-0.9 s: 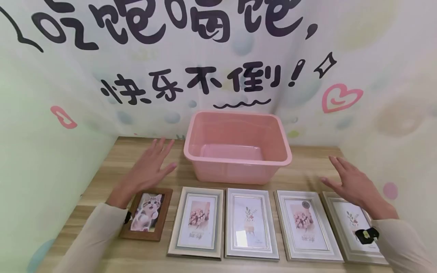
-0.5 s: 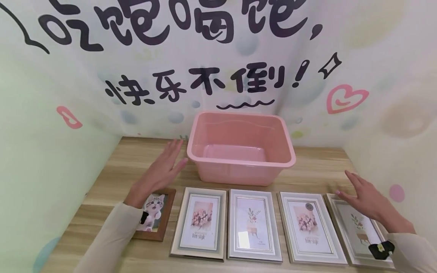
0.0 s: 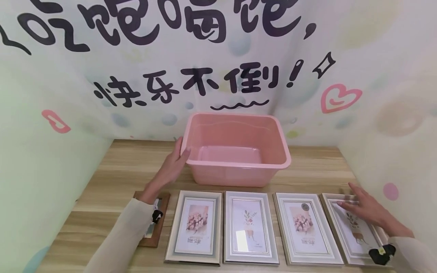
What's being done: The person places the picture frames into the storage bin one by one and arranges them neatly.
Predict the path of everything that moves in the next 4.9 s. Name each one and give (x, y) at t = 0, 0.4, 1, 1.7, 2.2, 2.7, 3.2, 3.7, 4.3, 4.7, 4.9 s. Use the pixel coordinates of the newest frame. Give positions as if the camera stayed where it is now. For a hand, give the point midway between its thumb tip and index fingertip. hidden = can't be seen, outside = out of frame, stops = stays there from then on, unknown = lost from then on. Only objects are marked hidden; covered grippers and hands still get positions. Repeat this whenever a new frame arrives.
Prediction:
beige picture frame with potted plant print: (355, 229) (355, 229) (360, 229) (369, 197) (355, 162) (337, 116) (293, 116) (273, 128) (268, 139) (266, 142) (266, 143)
right hand: (344, 192) (347, 198) (357, 198) (386, 168) (380, 136) (376, 98) (319, 97) (289, 112) (273, 126) (270, 129) (271, 131)

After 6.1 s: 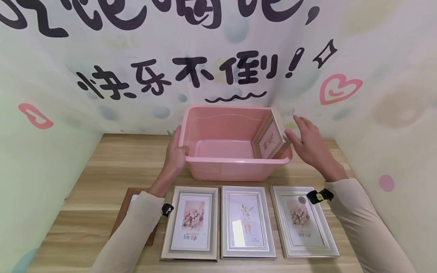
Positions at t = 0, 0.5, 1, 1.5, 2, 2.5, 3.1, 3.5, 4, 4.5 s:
white picture frame with pink flower print and round sticker: (302, 220) (302, 220) (302, 220) (302, 220) (303, 221) (308, 221) (316, 221) (317, 209) (324, 196) (324, 164)
right hand: (289, 124) (299, 147) (298, 171) (298, 183) (298, 192) (305, 191) (319, 188) (327, 182) (338, 167) (354, 138)

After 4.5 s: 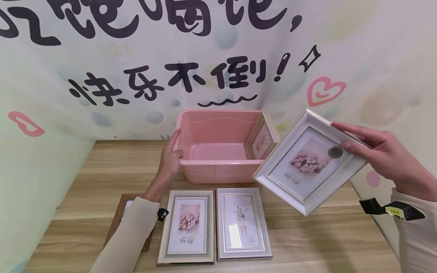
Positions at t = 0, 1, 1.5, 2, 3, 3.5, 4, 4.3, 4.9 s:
white picture frame with pink flower print and round sticker: (310, 162) (282, 111) (268, 115) (259, 125) (251, 134) (247, 137) (245, 137) (246, 137) (251, 138)
right hand: (338, 137) (317, 94) (290, 98) (273, 109) (255, 126) (251, 130) (247, 130) (250, 129) (259, 130)

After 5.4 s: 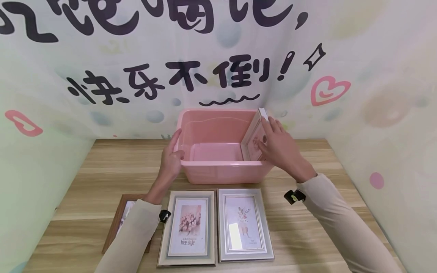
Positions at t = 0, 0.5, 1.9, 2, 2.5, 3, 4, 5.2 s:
white picture frame with potted plant print: (244, 223) (244, 223) (244, 223) (244, 223) (245, 224) (246, 222) (248, 224) (253, 191)
right hand: (259, 130) (261, 144) (248, 195) (248, 194) (248, 194) (250, 191) (250, 192) (266, 167)

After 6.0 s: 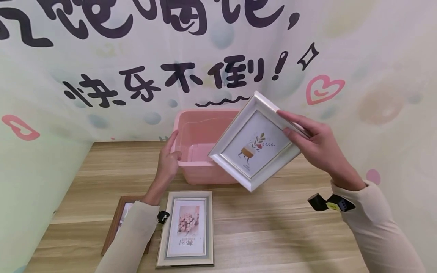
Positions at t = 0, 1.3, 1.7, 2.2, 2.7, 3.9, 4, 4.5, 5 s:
white picture frame with potted plant print: (257, 143) (252, 113) (248, 120) (247, 126) (245, 131) (238, 136) (238, 136) (242, 137) (244, 137)
right hand: (281, 123) (269, 97) (262, 105) (256, 114) (252, 121) (240, 132) (239, 133) (246, 132) (247, 131)

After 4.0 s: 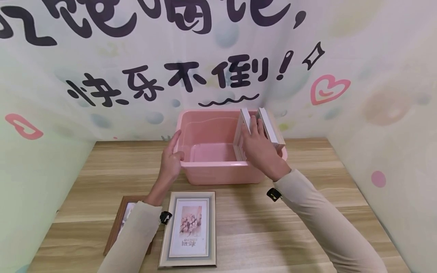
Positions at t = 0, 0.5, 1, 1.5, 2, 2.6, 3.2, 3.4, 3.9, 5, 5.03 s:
white picture frame with potted plant print: (241, 136) (245, 137) (247, 138) (251, 139) stops
beige picture frame with pink flower print: (190, 227) (190, 227) (190, 227) (190, 227) (190, 227) (190, 227) (190, 227) (190, 227) (190, 231) (206, 226) (206, 226)
right hand: (243, 133) (250, 132) (250, 131) (232, 147) (214, 182) (206, 192) (199, 194) (200, 194) (202, 197) (217, 197) (217, 196)

